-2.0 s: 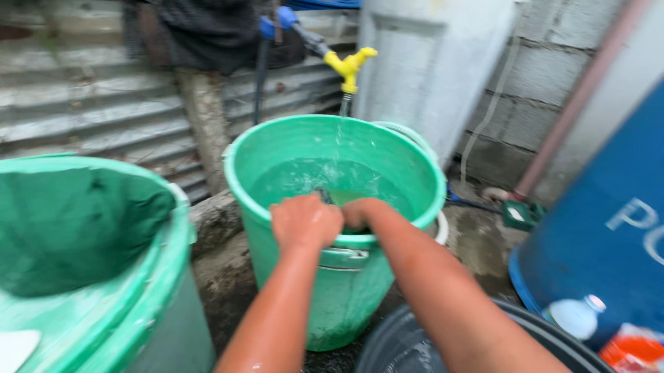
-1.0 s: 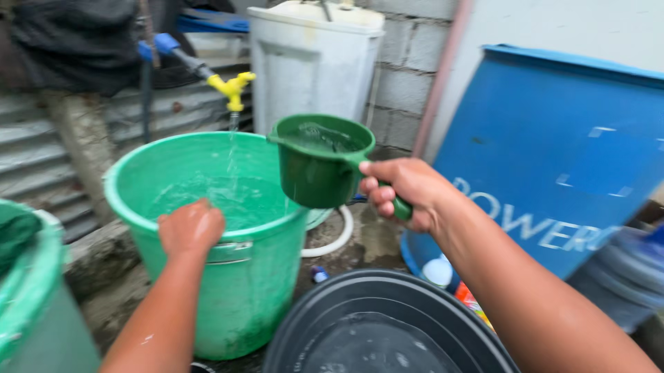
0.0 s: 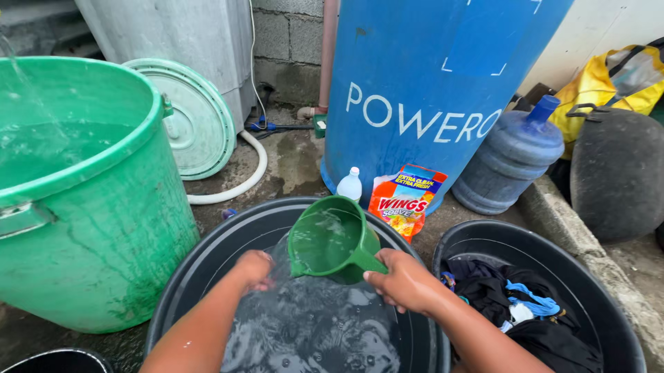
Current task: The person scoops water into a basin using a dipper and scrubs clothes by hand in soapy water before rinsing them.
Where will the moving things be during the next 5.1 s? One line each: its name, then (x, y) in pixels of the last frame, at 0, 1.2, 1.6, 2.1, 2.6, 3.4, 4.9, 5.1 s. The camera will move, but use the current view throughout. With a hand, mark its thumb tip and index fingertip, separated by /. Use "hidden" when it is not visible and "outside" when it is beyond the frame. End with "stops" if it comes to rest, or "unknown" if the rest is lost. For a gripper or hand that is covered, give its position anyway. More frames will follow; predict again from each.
dark green plastic dipper: (331, 239) (318, 188) (314, 171) (94, 75) (61, 135) stops
dark navy shorts with light blue pocket: hidden hidden hidden hidden hidden (493, 280) (460, 285) (484, 258)
left hand: (271, 262)/(275, 263) (271, 246)/(275, 244) (266, 235)/(270, 234) (108, 164)/(113, 158) (147, 172)/(129, 159) (488, 284)/(478, 280) (436, 249)/(430, 250) (434, 236)/(432, 238)
right hand: (365, 277)/(370, 274) (360, 262)/(368, 242) (349, 258)/(356, 237) (153, 172)/(167, 135) (156, 163)/(181, 148) (520, 279)/(526, 281) (469, 275)/(473, 272) (505, 255)/(511, 248)

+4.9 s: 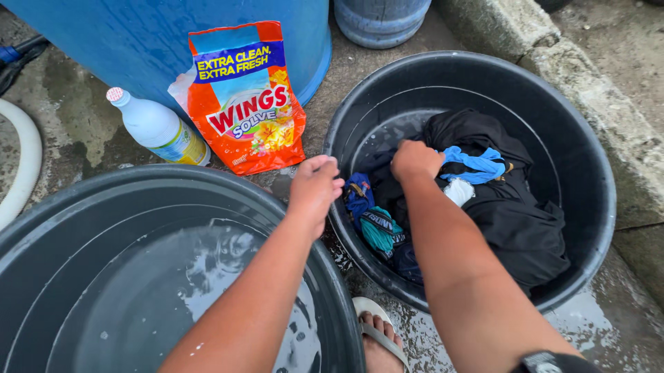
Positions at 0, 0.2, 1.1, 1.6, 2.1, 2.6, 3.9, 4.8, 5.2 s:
dark navy shorts with light blue pocket: (392, 174) (406, 136) (132, 277) (187, 288) (192, 346) outside (237, 352) (241, 338) (85, 332)
left hand: (333, 161)/(330, 160) (316, 151)/(319, 150) outside outside/(216, 340) (114, 350)/(109, 342) unknown
right hand: (398, 159)/(403, 149) (434, 121)/(440, 104) (155, 171)/(120, 172) (259, 335)/(246, 319) (218, 331)/(207, 283) unknown

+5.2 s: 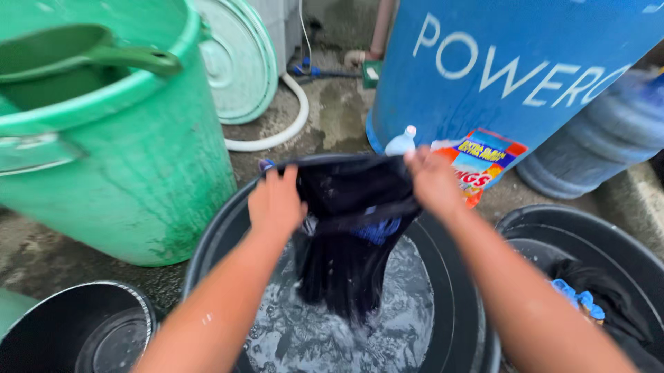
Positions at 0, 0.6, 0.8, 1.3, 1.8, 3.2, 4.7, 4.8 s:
dark navy shorts with light blue pocket: (351, 228) (369, 116) (351, 189) (329, 263) (330, 273) (330, 321) (346, 293) (336, 295)
left hand: (303, 207)/(291, 166) (303, 36)/outside (303, 155)/(284, 134) (305, 313)/(295, 295) (303, 321)/(293, 319) (349, 328)/(343, 314) (339, 279)/(347, 273) (350, 272)/(347, 260)
right hand: (408, 154)/(416, 168) outside/(518, 12) (436, 92)/(449, 119) (366, 291)/(383, 275) (327, 337)/(343, 334) (373, 297)/(382, 288) (363, 284)/(352, 241) (350, 295)/(341, 237)

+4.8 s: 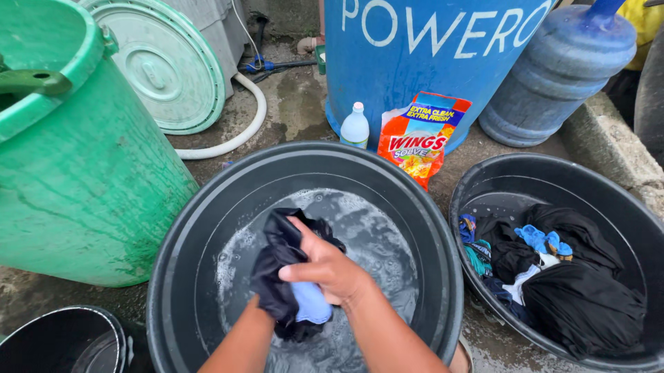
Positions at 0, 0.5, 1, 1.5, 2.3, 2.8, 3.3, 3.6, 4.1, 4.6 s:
dark navy shorts with light blue pocket: (290, 275) (312, 250) (308, 259) (301, 265) (288, 282) (271, 291) (300, 312) (297, 311) (297, 264) (266, 96)
left hand: (308, 251)/(307, 240) (263, 208)/(287, 208) (195, 205)/(186, 195) (285, 295)/(287, 297) (295, 341)/(284, 325) (321, 266)/(305, 255) (264, 271)/(258, 277) (299, 325)/(282, 306) (255, 201)/(251, 200) outside
right hand: (288, 271)/(281, 218) (350, 211)/(353, 182) (382, 205)/(384, 187) (375, 264)/(381, 266) (344, 302)/(343, 298) (327, 304)/(341, 309) (357, 279)/(360, 281) (332, 298)/(345, 277) (351, 189)/(355, 181) outside

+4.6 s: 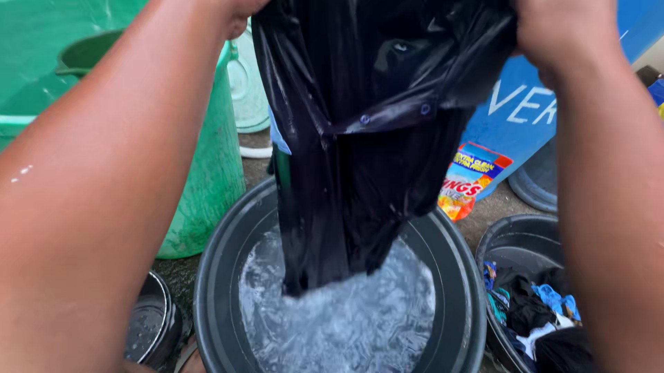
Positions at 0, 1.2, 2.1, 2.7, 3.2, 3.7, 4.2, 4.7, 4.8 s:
dark navy shorts with light blue pocket: (363, 130) (337, 303) (378, 193) (338, 293) (332, 320) (340, 251) (415, 188) (341, 194) (329, 191)
left hand: outside/(296, 4) (296, 306)/(298, 300) (294, 93)/(296, 92) (319, 287)/(324, 263) (305, 281)/(312, 271) (355, 212)/(350, 180) (340, 195)/(333, 186) (312, 168)/(316, 149) (290, 160)/(305, 148)
right hand: (505, 21)/(497, 20) (381, 327)/(376, 320) (488, 114)/(466, 95) (356, 286)/(340, 268) (363, 279)/(363, 263) (361, 201)/(355, 190) (414, 147)/(435, 91) (349, 226)/(353, 211) (369, 202)/(367, 192)

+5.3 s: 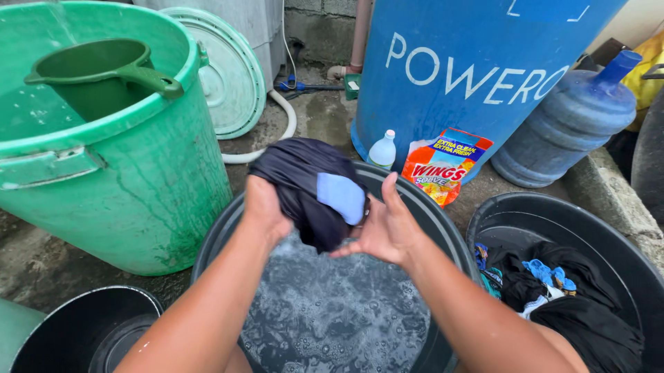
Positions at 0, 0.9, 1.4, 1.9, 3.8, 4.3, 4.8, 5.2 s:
dark navy shorts with light blue pocket: (309, 192) (333, 238) (281, 193) outside hidden hidden hidden hidden
dark green garment: outside outside outside hidden hidden outside outside (152, 130)
left hand: (277, 153)/(308, 150) (336, 202)/(347, 216) (237, 171)/(265, 173) outside unknown
right hand: (385, 179)/(336, 183) (333, 220)/(335, 207) (298, 147)/(280, 154) outside (283, 140)/(288, 143) (206, 156)/(215, 159) outside (164, 43)/(155, 69)

